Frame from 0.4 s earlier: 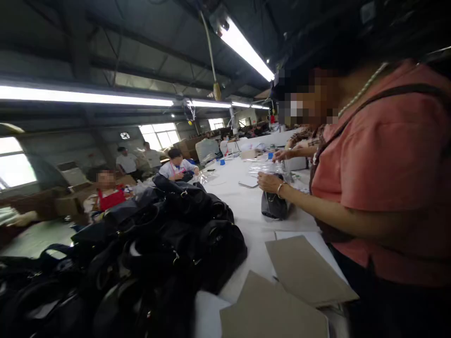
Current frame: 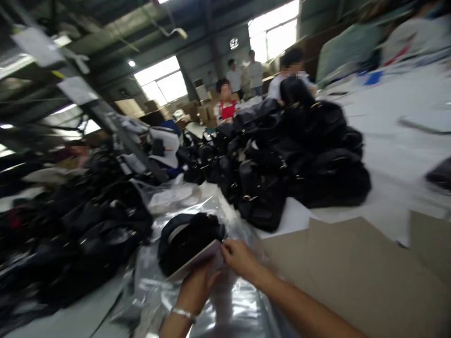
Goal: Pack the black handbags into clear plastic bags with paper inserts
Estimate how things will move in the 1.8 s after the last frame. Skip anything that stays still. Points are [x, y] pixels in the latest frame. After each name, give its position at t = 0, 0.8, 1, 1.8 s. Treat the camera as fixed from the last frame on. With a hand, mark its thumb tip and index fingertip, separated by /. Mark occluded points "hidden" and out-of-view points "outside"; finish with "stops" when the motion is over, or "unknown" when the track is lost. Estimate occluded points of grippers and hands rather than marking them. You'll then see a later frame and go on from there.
white paper insert card: [197, 261] [191, 255] [192, 253] [191, 258]
left hand: [221, 268]/[219, 256] [183, 241]/[171, 203] [184, 239]/[182, 218] [190, 235]/[187, 229]
right hand: [222, 243]/[225, 244] [215, 248]/[217, 253] [212, 249]/[214, 252] [208, 252]/[213, 259]

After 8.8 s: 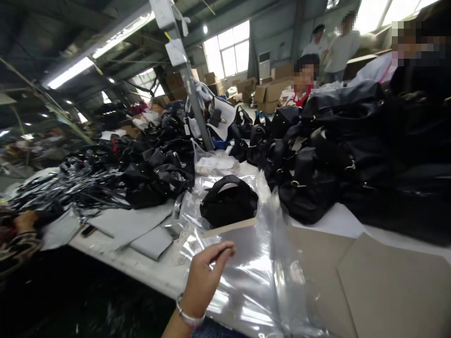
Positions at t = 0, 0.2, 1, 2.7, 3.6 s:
black handbag: [229, 202] [229, 202] [232, 191] hidden [218, 310]
white paper insert card: [231, 235] [230, 237] [227, 216] [222, 209] [223, 272]
clear plastic bag: [243, 272] [243, 272] [243, 272] [226, 269] [230, 246]
left hand: [231, 249]/[234, 243] [214, 241]/[214, 228] [227, 206]/[220, 174] unknown

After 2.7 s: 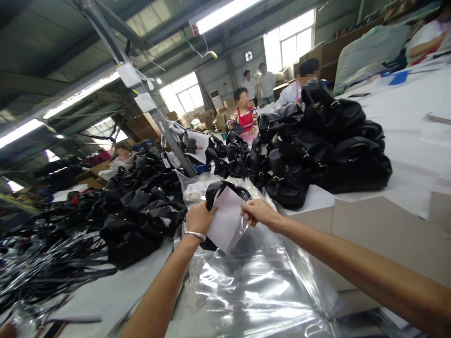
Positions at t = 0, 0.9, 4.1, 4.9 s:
black handbag: hidden [259, 315] [251, 308] [261, 285]
white paper insert card: [227, 220] [249, 276] [239, 274] [246, 269]
clear plastic bag: [250, 277] [245, 254] [241, 250] [253, 258]
right hand: [237, 204]/[241, 213] [323, 308]/[309, 285] [276, 283]/[265, 279] [259, 265]/[259, 269]

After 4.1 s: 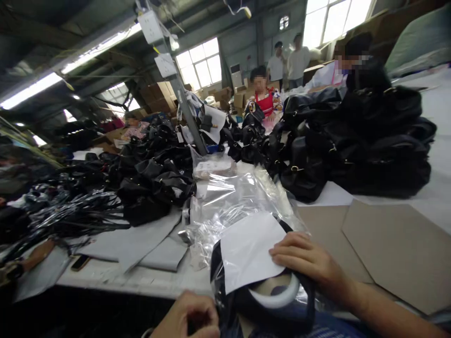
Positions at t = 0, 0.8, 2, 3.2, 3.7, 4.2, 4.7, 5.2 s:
black handbag: [262, 280] [277, 263] [260, 243] [269, 241] [244, 233] [233, 224] [263, 219] [260, 225]
white paper insert card: [252, 250] [262, 247] [270, 257] [282, 256] [255, 235] [248, 226] [274, 232] [288, 246]
clear plastic bag: [250, 230] [269, 240] [262, 260] [276, 249] [279, 252] [288, 259] [276, 250] [273, 241]
right hand: [287, 264]/[276, 259] [270, 246]/[268, 250] [274, 210]/[264, 213] [283, 216]/[292, 218] [280, 214]/[287, 217] [278, 196]/[282, 201] [287, 206]/[293, 205] [273, 188]/[271, 186]

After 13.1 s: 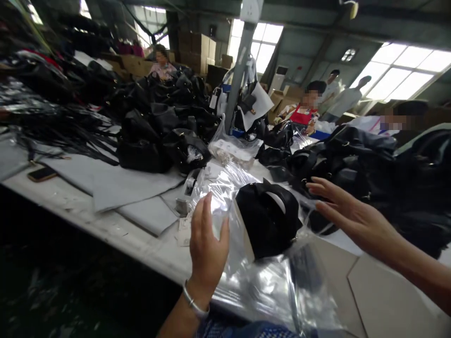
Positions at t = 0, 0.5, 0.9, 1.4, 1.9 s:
black handbag: [268, 218] [281, 225] [320, 247] [377, 253] [338, 269]
white paper insert card: [243, 232] [275, 223] [297, 218] [324, 221] hidden
clear plastic bag: [261, 249] [290, 254] [302, 247] [331, 247] [306, 267]
left hand: [225, 217]/[216, 196] [260, 225]/[258, 228] [274, 232]/[278, 228] [254, 238]/[238, 206] [277, 241]/[235, 194]
right hand: [314, 205]/[308, 181] [324, 202]/[307, 202] [357, 246]/[334, 228] [380, 283]/[349, 231] [325, 229]/[306, 220]

